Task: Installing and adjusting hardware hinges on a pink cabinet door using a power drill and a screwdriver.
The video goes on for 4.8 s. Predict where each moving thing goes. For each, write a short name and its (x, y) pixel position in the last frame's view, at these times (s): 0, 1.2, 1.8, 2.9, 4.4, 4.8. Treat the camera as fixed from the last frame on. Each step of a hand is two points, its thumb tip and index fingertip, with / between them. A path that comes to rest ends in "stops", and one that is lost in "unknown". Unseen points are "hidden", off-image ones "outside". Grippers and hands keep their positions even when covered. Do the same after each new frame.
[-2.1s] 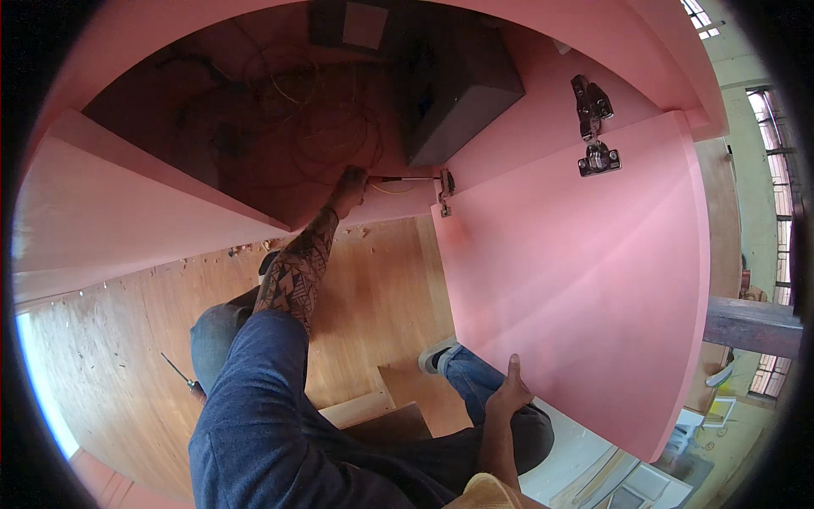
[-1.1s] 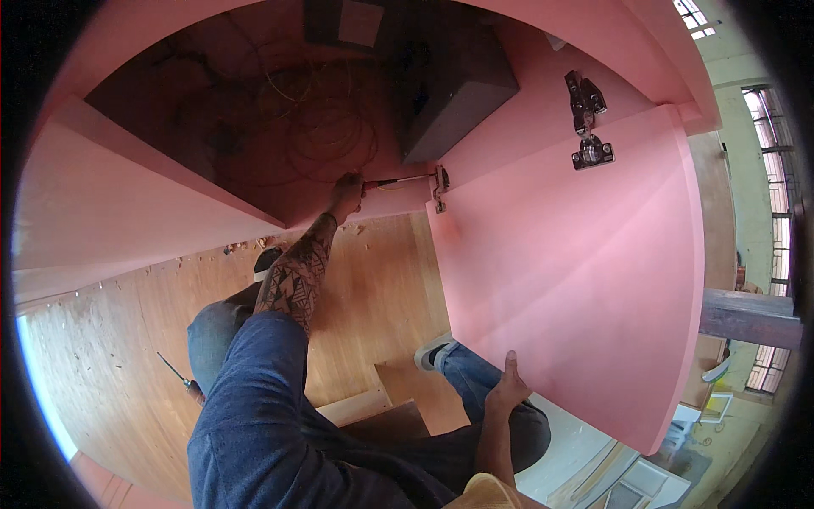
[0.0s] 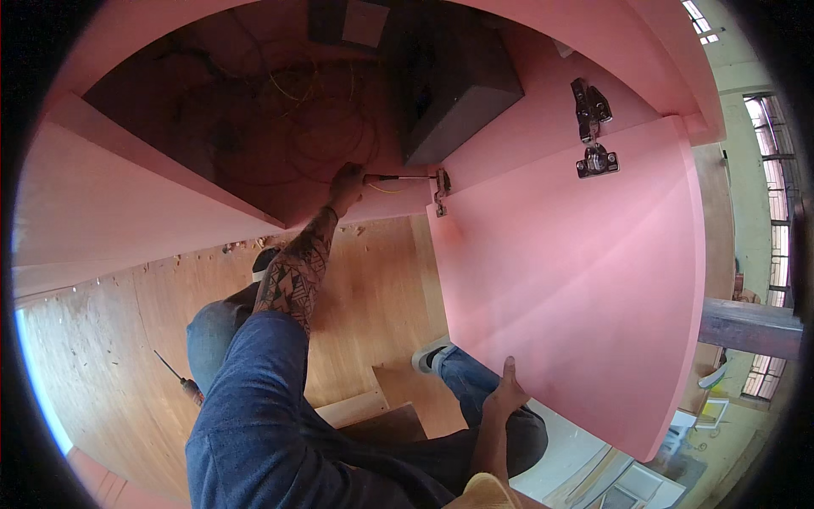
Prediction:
left hand: (362, 170)/(364, 174) (375, 186)/(373, 183) (364, 164)/(365, 173) (375, 182)/(364, 178) (371, 182)/(356, 195) (370, 176)/(357, 182)

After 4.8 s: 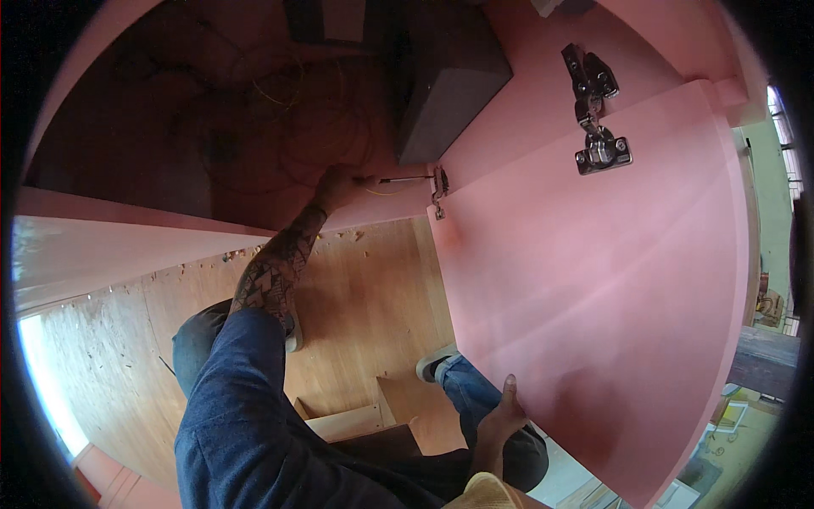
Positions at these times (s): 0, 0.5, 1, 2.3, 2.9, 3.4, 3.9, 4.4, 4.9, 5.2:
red-handled screwdriver: (383, 181) (389, 185) (391, 188) (412, 207) (160, 336) hidden hidden hidden hidden hidden
pink cabinet door: (594, 285) (602, 289) (603, 290) (592, 284) (483, 274) (385, 265) (356, 186) (336, 163) stops
left hand: (377, 182)/(364, 187) (384, 186)/(370, 191) (385, 187)/(367, 198) (409, 205)/(401, 217) (122, 345)/(136, 320) unknown
right hand: (514, 379)/(528, 374) (515, 381)/(530, 376) (517, 381)/(533, 376) (519, 381)/(536, 380) (385, 373)/(401, 349) (302, 343)/(311, 293) (271, 320)/(271, 257) (265, 308)/(287, 243) (285, 335)/(291, 296) (296, 333)/(308, 303)

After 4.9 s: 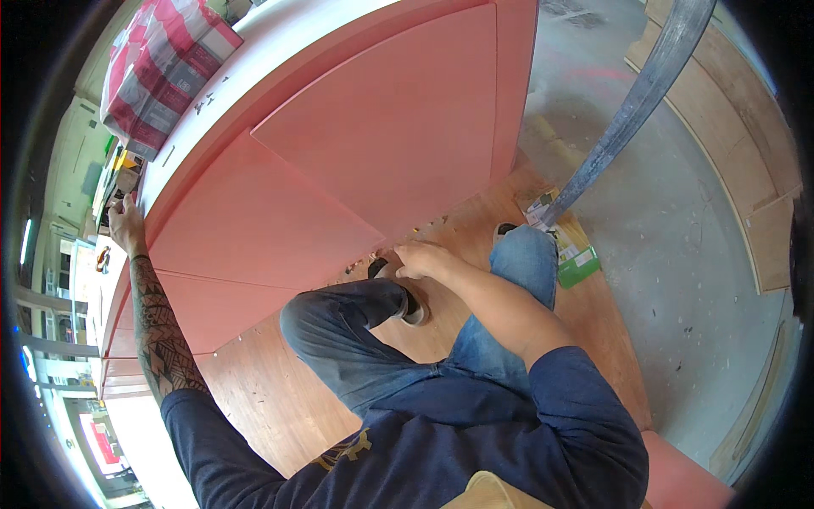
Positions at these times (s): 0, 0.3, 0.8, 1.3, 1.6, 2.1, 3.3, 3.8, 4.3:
right hand: (400, 276)/(399, 251) (408, 275)/(413, 256) (413, 275)/(414, 250) (413, 275)/(418, 258) (409, 277)/(414, 259) (415, 273)/(415, 247) (442, 277)/(445, 253) (447, 284)/(450, 260) (439, 287)/(444, 265)

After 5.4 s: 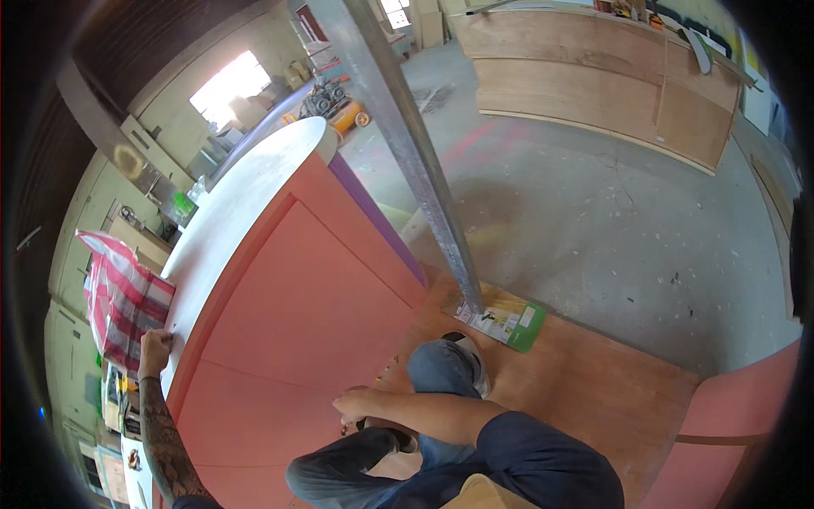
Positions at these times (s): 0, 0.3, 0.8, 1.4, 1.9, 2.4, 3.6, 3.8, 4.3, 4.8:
bunch of small dark screws: hidden hidden hidden hidden hidden hidden (334, 368) (337, 365) (332, 372) (347, 394)
left hand: (169, 340)/(168, 338) (162, 346)/(164, 347) (162, 348)/(164, 348) (163, 351)/(165, 351) (159, 345)/(160, 343) (334, 383)/(337, 372) (161, 343)/(162, 344) (166, 339)/(167, 340) (266, 362)/(262, 355) (285, 473)/(279, 469)
right hand: (346, 420)/(346, 411) (343, 423)/(347, 413) (345, 417)/(352, 409) (349, 418)/(351, 407) (349, 417)/(353, 406) (330, 355)/(320, 366) (336, 344)/(332, 356) (336, 344)/(333, 355) (334, 346)/(329, 359) (348, 358)/(350, 369)

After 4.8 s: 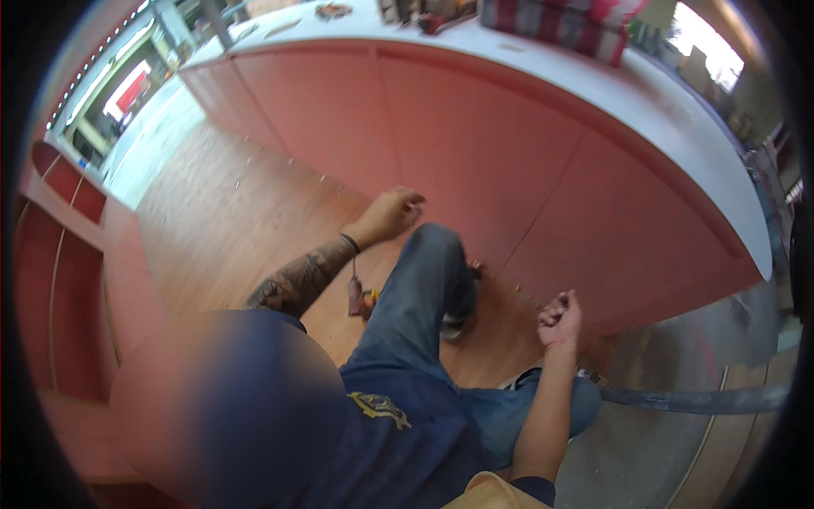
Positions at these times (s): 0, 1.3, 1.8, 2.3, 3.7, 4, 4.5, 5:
yellow power drill: (361, 299) (366, 324) (381, 321) (366, 312) (368, 312) (365, 310) (366, 309) (368, 316)
bunch of small dark screws: (555, 316) (532, 335) (542, 337) hidden hidden hidden hidden hidden
left hand: (419, 216)/(421, 206) (373, 328)/(360, 309) (383, 321)/(365, 310) (379, 316)/(367, 310) (381, 315)/(371, 311) (379, 314)/(369, 310) (380, 313)/(372, 310) (378, 321)/(366, 317)
right hand: (570, 290)/(562, 296) (534, 322)/(526, 322) (535, 322)/(532, 312) (530, 321)/(523, 324) (521, 348)/(522, 352) (518, 343)/(522, 350) (524, 314)/(526, 316) (541, 49)/(551, 54)

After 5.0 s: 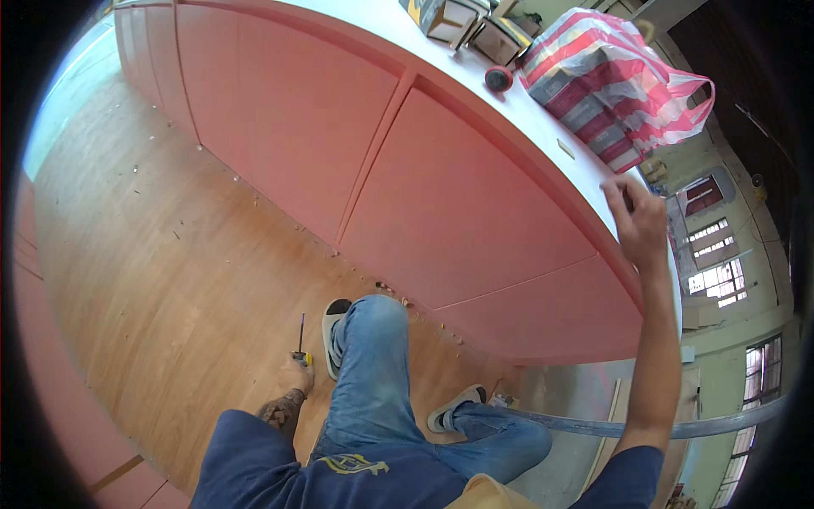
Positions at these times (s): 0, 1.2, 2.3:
left hand: (311, 365)/(297, 360) (304, 395)/(291, 384) (305, 381)/(295, 384)
right hand: (610, 187)/(611, 190) (569, 174)/(571, 167) (535, 254)/(534, 247)

